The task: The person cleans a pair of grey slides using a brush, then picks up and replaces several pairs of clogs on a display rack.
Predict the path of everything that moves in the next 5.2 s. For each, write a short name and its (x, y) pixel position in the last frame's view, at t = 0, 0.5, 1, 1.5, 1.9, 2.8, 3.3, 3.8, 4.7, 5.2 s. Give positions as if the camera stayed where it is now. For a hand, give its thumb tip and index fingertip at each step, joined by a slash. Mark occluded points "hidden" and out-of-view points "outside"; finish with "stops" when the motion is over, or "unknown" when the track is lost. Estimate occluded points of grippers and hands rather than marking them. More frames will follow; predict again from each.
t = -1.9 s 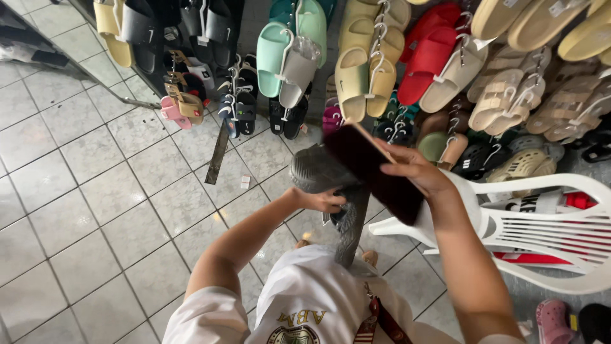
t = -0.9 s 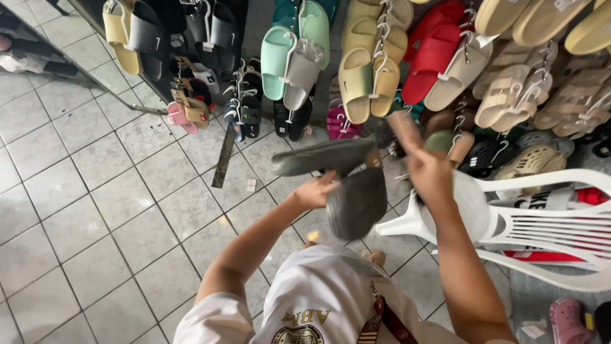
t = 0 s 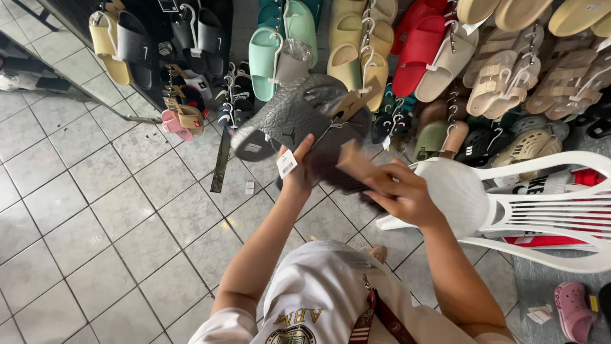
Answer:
wooden brush with dark bristles: (357, 172) (423, 123) (430, 90) (412, 115) (372, 40) (339, 36) (336, 55) (340, 67) outside outside
pair of grey slides: (305, 124) (310, 118) (314, 120) (295, 77) outside outside outside outside outside outside
left hand: (313, 141)/(302, 132) (296, 134)/(293, 138) (298, 137)/(293, 136) (268, 81)/(275, 84) outside outside outside outside outside outside
right hand: (376, 185)/(382, 184) (408, 157)/(416, 139) (421, 129)/(437, 127) (419, 124)/(426, 93) (387, 38)/(386, 7) (353, 26)/(349, 17) (351, 40)/(350, 30) (353, 51)/(350, 42) outside outside

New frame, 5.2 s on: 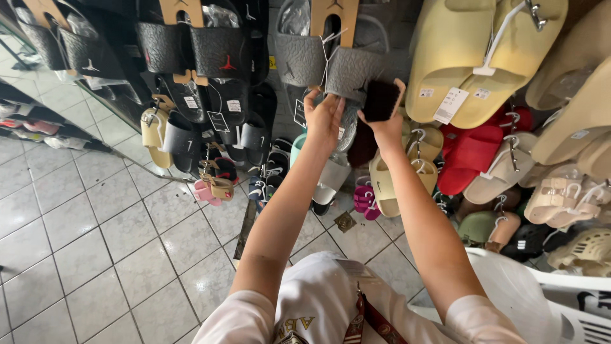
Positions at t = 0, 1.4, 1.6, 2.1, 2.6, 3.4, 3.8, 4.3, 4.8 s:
wooden brush with dark bristles: (378, 113) (384, 102) (382, 103) (375, 130) (315, 261) (334, 220) (331, 210) (331, 199) (332, 195)
pair of grey slides: (329, 67) (337, 63) (335, 63) (321, 121) stops
left hand: (336, 95)/(320, 88) (319, 98)/(316, 96) (320, 94)/(312, 91) (314, 105)/(311, 109) (315, 264)/(307, 238) (338, 226)/(332, 210) (337, 214)/(331, 199) (335, 200)/(330, 190) (336, 195)/(332, 186)
right hand: (355, 107)/(374, 96) (366, 97)/(394, 75) (360, 99)/(387, 81) (350, 135)/(378, 118) (303, 269)/(310, 240) (336, 227)/(346, 204) (333, 219)/(343, 192) (331, 208)/(340, 184) (335, 202)/(343, 182)

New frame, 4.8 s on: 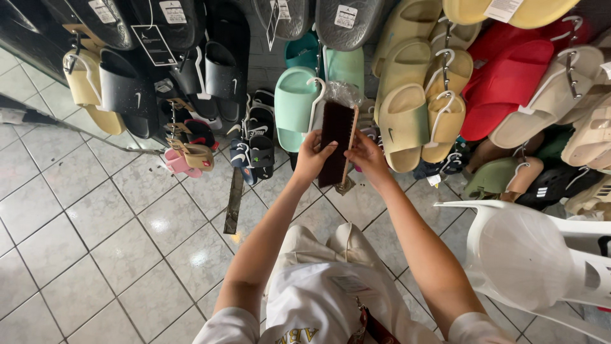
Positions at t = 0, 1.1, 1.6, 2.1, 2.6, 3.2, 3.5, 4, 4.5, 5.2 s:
wooden brush with dark bristles: (337, 143) (339, 149) (393, 208) (434, 300) outside outside outside (524, 275) (524, 255) (567, 256)
left hand: (343, 143)/(336, 131) (356, 145)/(348, 130) (443, 224)/(428, 191) outside/(505, 328) outside outside outside outside (602, 271)/(592, 268) outside
right hand: (341, 151)/(350, 124) (352, 154)/(363, 123) (428, 225)/(447, 200) outside outside outside outside outside outside outside

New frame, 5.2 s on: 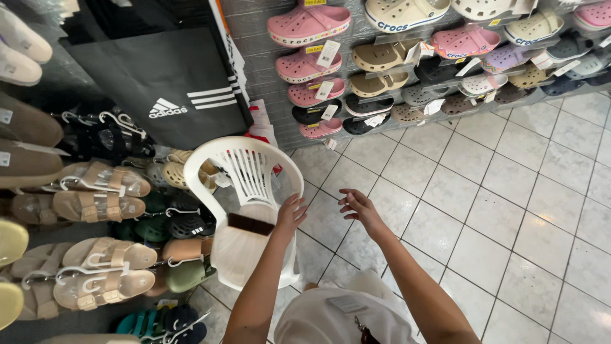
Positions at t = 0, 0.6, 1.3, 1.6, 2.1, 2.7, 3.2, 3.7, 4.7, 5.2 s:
left hand: (302, 201)/(297, 198) (389, 75)/(387, 67) outside outside outside (373, 34)/(359, 30) (495, 38)/(489, 42) outside outside outside
right hand: (348, 195)/(341, 195) (457, 82)/(451, 75) outside outside outside (483, 8)/(482, 4) (590, 19)/(582, 20) outside outside outside

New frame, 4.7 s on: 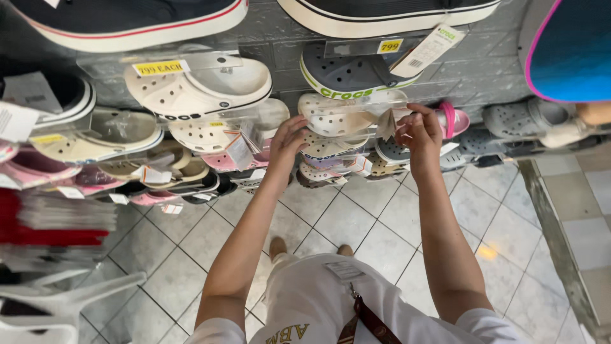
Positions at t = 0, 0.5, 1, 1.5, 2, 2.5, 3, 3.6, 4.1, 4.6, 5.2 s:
left hand: (304, 138)/(303, 120) (315, 146)/(307, 131) (308, 156)/(303, 141) (200, 213)/(200, 200) (15, 316)/(11, 298) outside outside outside outside outside/(41, 320) outside/(3, 286)
right hand: (420, 118)/(412, 111) (446, 103)/(435, 98) (428, 104)/(416, 97) (292, 146)/(282, 142) (93, 222)/(87, 212) (2, 214)/outside outside (29, 238)/(49, 219) (67, 275)/(80, 254) (82, 321)/(95, 299) (27, 284)/(48, 269)

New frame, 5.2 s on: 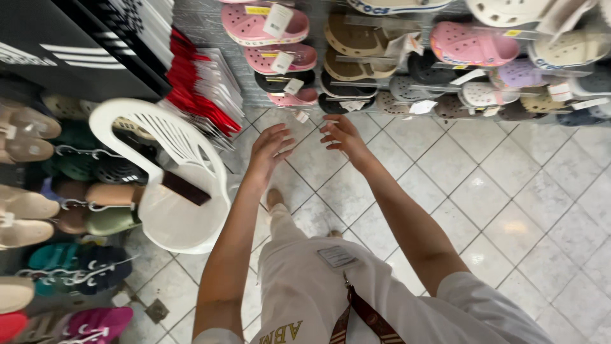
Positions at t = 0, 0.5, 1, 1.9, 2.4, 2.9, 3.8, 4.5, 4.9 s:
small plain black clog: (284, 82) (284, 82) (284, 82) (288, 90) (288, 121) (283, 124) (273, 123) (266, 125) (280, 138)
small pink clog with pink lettering: (292, 98) (292, 98) (292, 98) (292, 98) (292, 98) (292, 98) (308, 124) (315, 124) (277, 117)
left hand: (284, 140)/(286, 129) (258, 91)/(249, 78) (277, 96)/(264, 81) (270, 88)/(258, 81) (269, 117)/(260, 118) (265, 122)/(262, 124) (253, 123)/(254, 121) (249, 131)/(249, 129) (267, 131)/(264, 134)
right hand: (329, 126)/(325, 120) (309, 87)/(313, 86) (312, 91)/(324, 80) (317, 87)/(324, 79) (315, 118)/(319, 111) (312, 105)/(319, 108) (325, 131)/(332, 125) (346, 133)/(348, 125) (309, 120)/(310, 113)

